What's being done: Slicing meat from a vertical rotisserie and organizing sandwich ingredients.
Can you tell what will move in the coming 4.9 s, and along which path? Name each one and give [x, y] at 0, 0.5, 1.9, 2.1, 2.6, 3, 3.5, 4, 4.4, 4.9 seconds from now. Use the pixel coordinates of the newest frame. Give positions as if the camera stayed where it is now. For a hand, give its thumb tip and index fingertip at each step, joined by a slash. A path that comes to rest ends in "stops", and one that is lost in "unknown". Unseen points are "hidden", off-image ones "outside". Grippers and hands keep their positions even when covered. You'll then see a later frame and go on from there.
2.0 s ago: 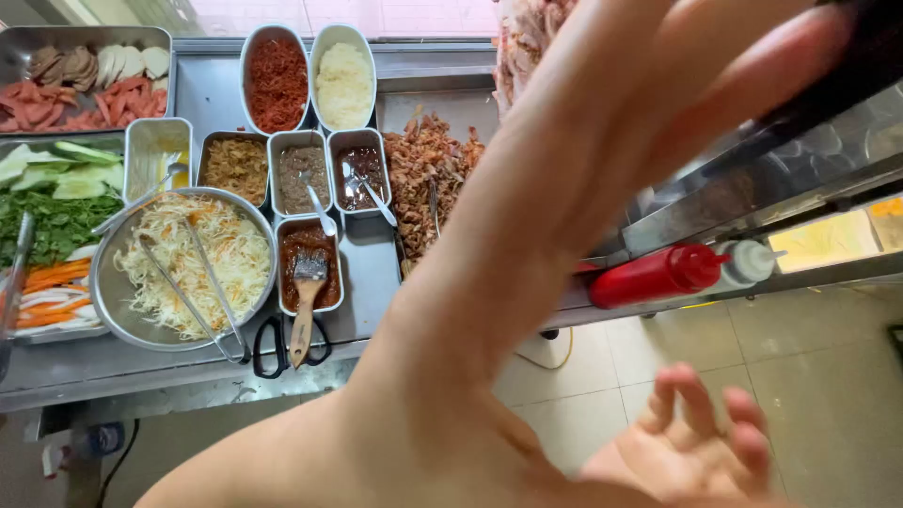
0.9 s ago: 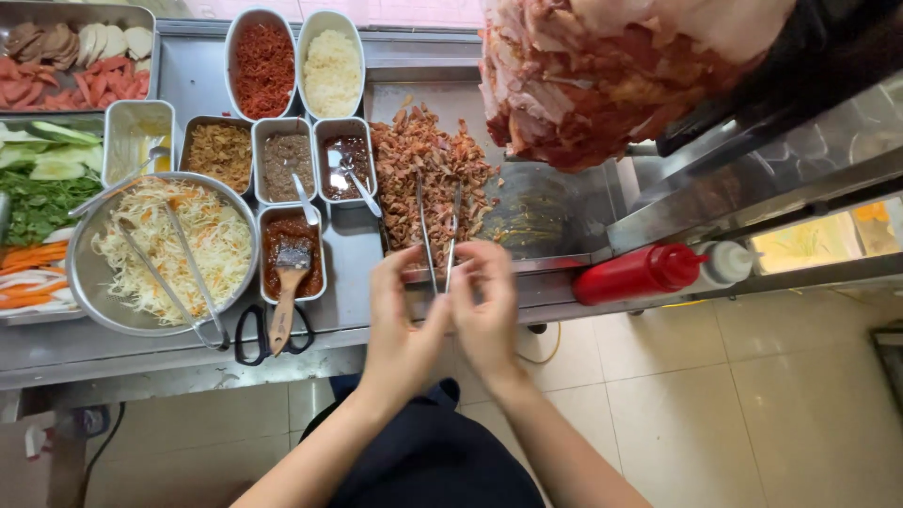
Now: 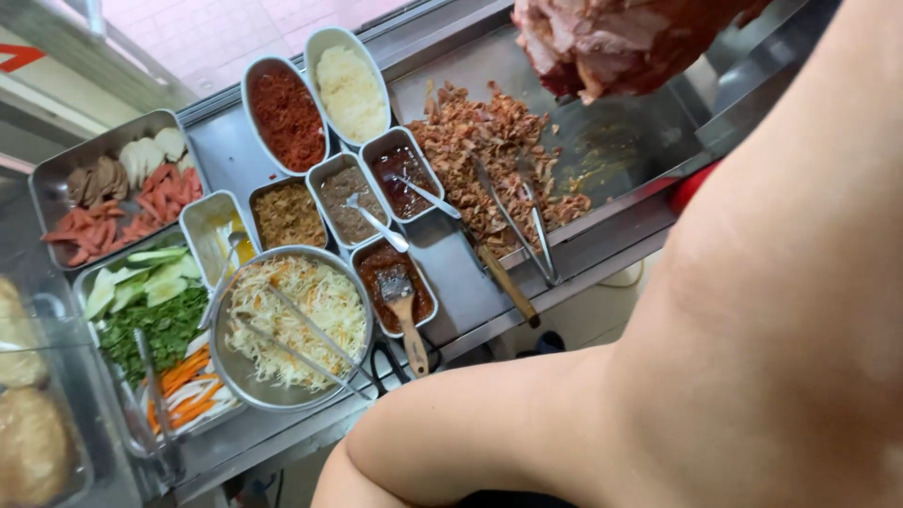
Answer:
slotted metal tongs: [519, 223] [519, 223] [525, 202] [517, 224] [504, 201] [503, 198] [495, 199] [489, 212] [482, 259] [508, 251]
long knife with wooden handle: [483, 254] [483, 254] [621, 181] [612, 202] [584, 256] [579, 263] [561, 255] [582, 248] [611, 255] [595, 180]
left hand: [635, 194]/[568, 22] [648, 205]/outside [604, 240]/[560, 213] [590, 250]/[558, 233] [577, 243]/[562, 226] [571, 244]/[558, 228] [555, 244]/[542, 224] [551, 260]/[538, 239] [555, 312]/[530, 291] [587, 304]/[583, 308]
right hand: [676, 251]/[679, 214] [550, 244]/[557, 216] [706, 236]/[710, 203] [717, 254]/[718, 223] [714, 280]/[690, 259] [670, 275]/[662, 253] [663, 289]/[650, 264] [675, 294]/[663, 270] [740, 281]/[718, 256] [684, 242]/[678, 199]

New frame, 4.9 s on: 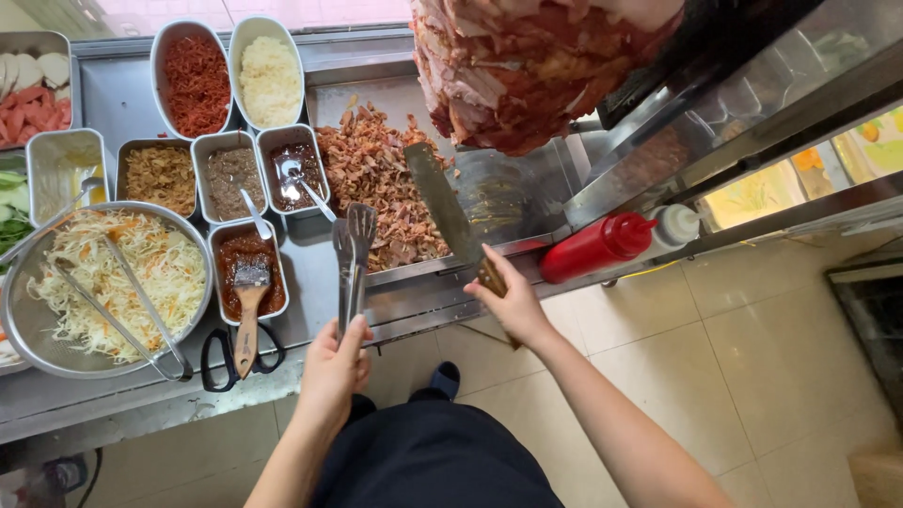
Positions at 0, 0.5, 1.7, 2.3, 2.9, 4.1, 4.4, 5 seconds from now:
slotted metal tongs: [351, 271] [372, 267] [355, 268] [340, 268] [410, 276] [445, 168] [402, 132] [375, 124]
long knife with wooden handle: [454, 226] [428, 237] [409, 212] [422, 211] [435, 222] [615, 131] [543, 73] [479, 6]
large stack of meat on a rotisserie spit: [536, 63] [536, 63] [536, 63] [536, 63] [536, 63] [536, 63] [571, 3] [529, 5]
left hand: [360, 321]/[362, 327] [418, 326]/[410, 321] [425, 329]/[408, 316] [347, 309]/[329, 293] [382, 315]/[375, 290] [454, 225]/[446, 199] [397, 192]/[405, 173] [363, 184]/[377, 166]
right hand: [474, 286]/[483, 248] [480, 262]/[426, 262] [438, 276]/[406, 281] [462, 304]/[464, 277] [462, 283]/[465, 252] [626, 276]/[664, 232] [568, 212]/[591, 161] [494, 154]/[518, 102]

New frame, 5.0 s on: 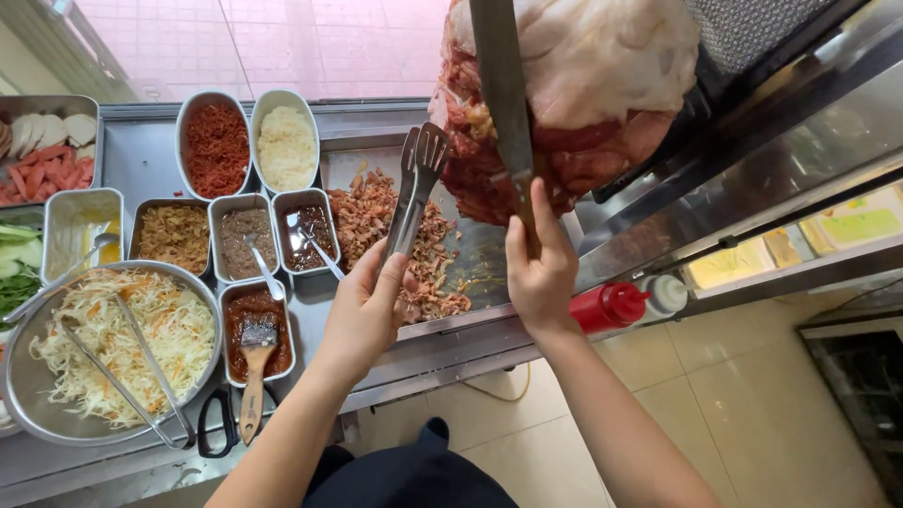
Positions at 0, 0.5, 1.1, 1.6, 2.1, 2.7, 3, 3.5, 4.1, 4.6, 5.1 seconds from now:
slotted metal tongs: [411, 202] [401, 196] [395, 201] [395, 206] [393, 211] [389, 224] [381, 236] [381, 238] [387, 241] [371, 248] [378, 238]
long knife with wooden handle: [508, 106] [486, 97] [473, 150] [469, 153] [463, 148] [458, 133] [451, 137] [437, 138] [446, 210] [448, 268] [466, 173]
left hand: [400, 257]/[409, 237] [385, 250]/[397, 231] [379, 255]/[395, 241] [378, 257]/[391, 238] [378, 257]/[394, 245] [374, 264]/[392, 256] [366, 269]/[386, 274] [364, 267]/[386, 266] [367, 276]/[389, 273] [355, 282]/[374, 284] [360, 270]/[375, 284]
right hand: [516, 228]/[541, 187] [491, 212]/[512, 170] [487, 258]/[502, 222] [491, 261]/[505, 222] [485, 258]/[497, 221] [477, 253]/[491, 218] [476, 250]/[488, 214] [464, 254]/[476, 216] [469, 295]/[478, 263] [475, 339]/[475, 307] [487, 276]/[498, 245]

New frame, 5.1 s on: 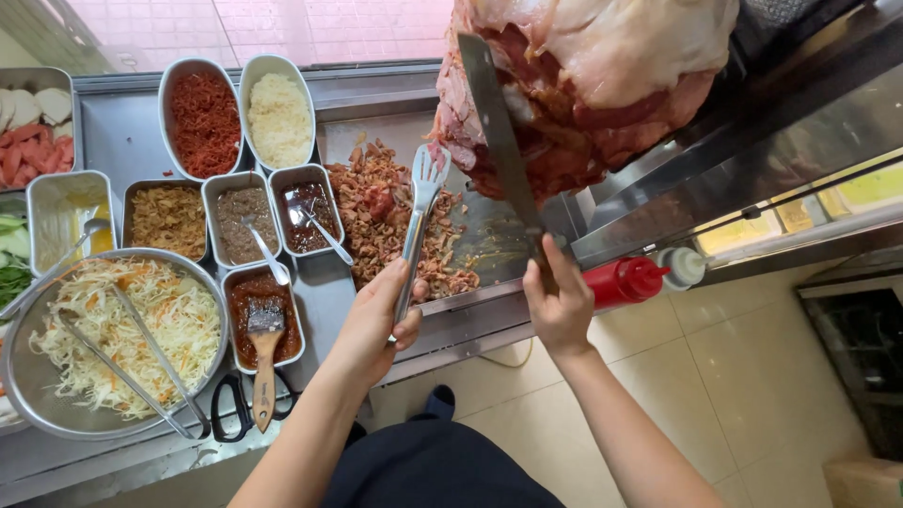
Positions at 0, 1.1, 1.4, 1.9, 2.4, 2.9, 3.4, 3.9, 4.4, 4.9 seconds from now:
slotted metal tongs: [416, 229] [423, 222] [420, 232] [407, 245] [468, 234] [463, 194] [470, 202] [480, 196] [468, 202] [465, 201]
long knife with wooden handle: [508, 155] [460, 114] [480, 186] [492, 247] [565, 211] [620, 143] [579, 146] [557, 145] [538, 117] [532, 117]
large stack of meat on a rotisserie spit: [581, 85] [581, 85] [581, 85] [581, 85] [581, 85] [610, 80] [590, 90] stops
left hand: [399, 263]/[415, 276] [406, 258]/[423, 272] [404, 264]/[425, 265] [397, 279]/[410, 283] [462, 289]/[460, 262] [456, 245]/[463, 231] [460, 269]/[471, 253] [469, 264]/[478, 240] [459, 258]/[475, 266] [455, 256]/[469, 261]
right hand: [529, 264]/[545, 233] [499, 228]/[509, 195] [509, 266]/[517, 237] [525, 320]/[527, 292] [557, 312]/[593, 291] [616, 270]/[657, 241] [587, 262]/[623, 235] [573, 255]/[603, 227] [558, 235]/[585, 201] [553, 241]/[578, 204]

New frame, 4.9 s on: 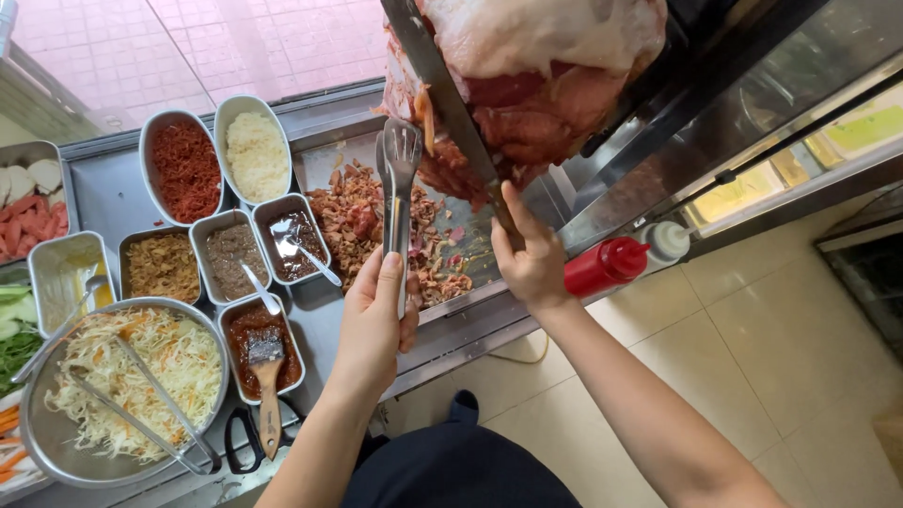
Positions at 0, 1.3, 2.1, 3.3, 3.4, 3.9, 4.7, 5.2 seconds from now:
slotted metal tongs: [397, 205] [388, 217] [380, 225] [371, 226] [371, 227] [378, 225] [357, 215] [395, 218]
long knife with wooden handle: [456, 116] [436, 126] [412, 137] [441, 205] [424, 184] [423, 200] [432, 231] [406, 166]
left hand: [394, 259]/[411, 262] [380, 263]/[397, 276] [374, 254]/[386, 264] [365, 246]/[380, 248] [367, 245]/[382, 246] [374, 261]/[387, 256] [351, 240]/[367, 248] [394, 255]/[406, 242]
right hand: [500, 232]/[513, 192] [489, 235]/[493, 199] [475, 238]/[474, 200] [485, 275]/[472, 242] [469, 255]/[456, 221] [474, 267]/[459, 234] [480, 311]/[474, 278] [481, 249]/[460, 218]

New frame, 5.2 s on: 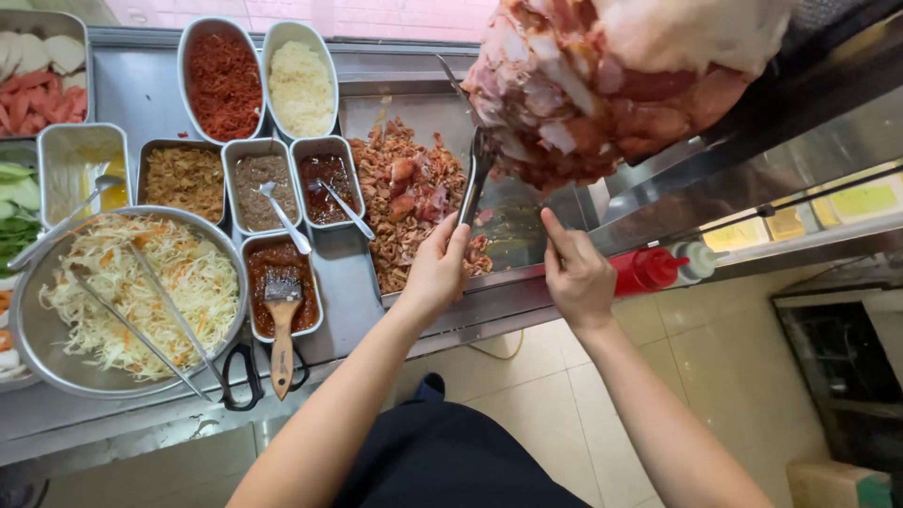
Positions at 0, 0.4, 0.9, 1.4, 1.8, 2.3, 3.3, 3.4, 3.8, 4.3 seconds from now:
slotted metal tongs: [471, 190] [464, 206] [487, 221] [556, 213] [516, 173] [510, 177] [538, 135] [541, 134] [542, 141] [530, 143]
long knife with wooden handle: [501, 141] [525, 143] [567, 170] [625, 167] [665, 144] [624, 109] [624, 95] [630, 64] [619, 67] [603, 53]
large stack of meat on a rotisserie spit: [618, 82] [618, 82] [618, 82] [651, 92] [664, 94] [692, 76] stops
left hand: [464, 228]/[474, 217] [458, 240]/[472, 236] [484, 261]/[496, 271] [560, 254]/[565, 259] [510, 216]/[515, 226] [507, 226]/[508, 208] [523, 217]/[521, 185] [525, 219]/[522, 186] [527, 222]/[525, 191] [516, 223]/[517, 192]
right hand: [551, 240]/[548, 205] [583, 237]/[580, 202] [594, 274]/[613, 244] [622, 289]/[663, 265] [637, 282]/[688, 253] [599, 252]/[645, 212] [596, 228]/[643, 190] [596, 207]/[646, 166] [588, 209]/[632, 168] [582, 193]/[624, 151]

